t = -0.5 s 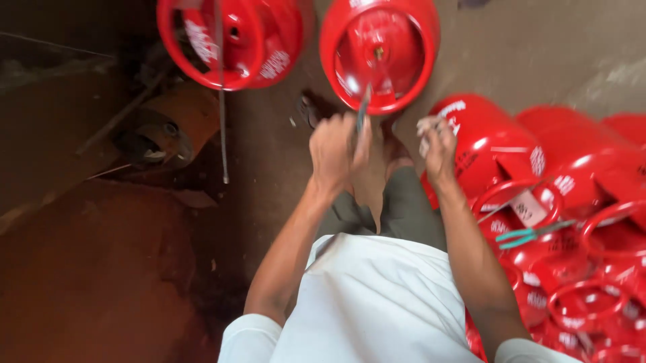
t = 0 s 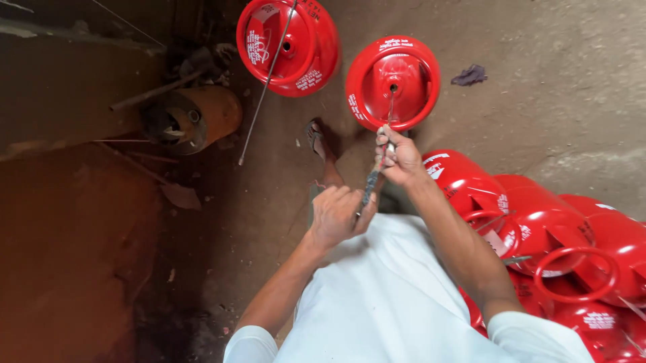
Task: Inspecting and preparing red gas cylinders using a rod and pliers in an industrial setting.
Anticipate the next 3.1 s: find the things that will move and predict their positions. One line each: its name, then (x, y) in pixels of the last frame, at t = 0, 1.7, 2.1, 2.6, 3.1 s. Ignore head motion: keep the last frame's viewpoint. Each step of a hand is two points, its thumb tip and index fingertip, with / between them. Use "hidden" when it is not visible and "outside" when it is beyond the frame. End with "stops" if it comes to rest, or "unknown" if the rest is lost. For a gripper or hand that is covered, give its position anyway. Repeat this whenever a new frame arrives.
metal rod with dark handle and red streaks: (382, 153) (203, 77) (208, 66) (205, 68) (192, 44)
thin plain metal rod: (268, 81) hidden (299, 88) (299, 94) (293, 99)
left hand: (374, 196)/(361, 206) (181, 143)/(188, 152) (179, 129)/(185, 137) (177, 123)/(182, 132) (171, 114)/(177, 128)

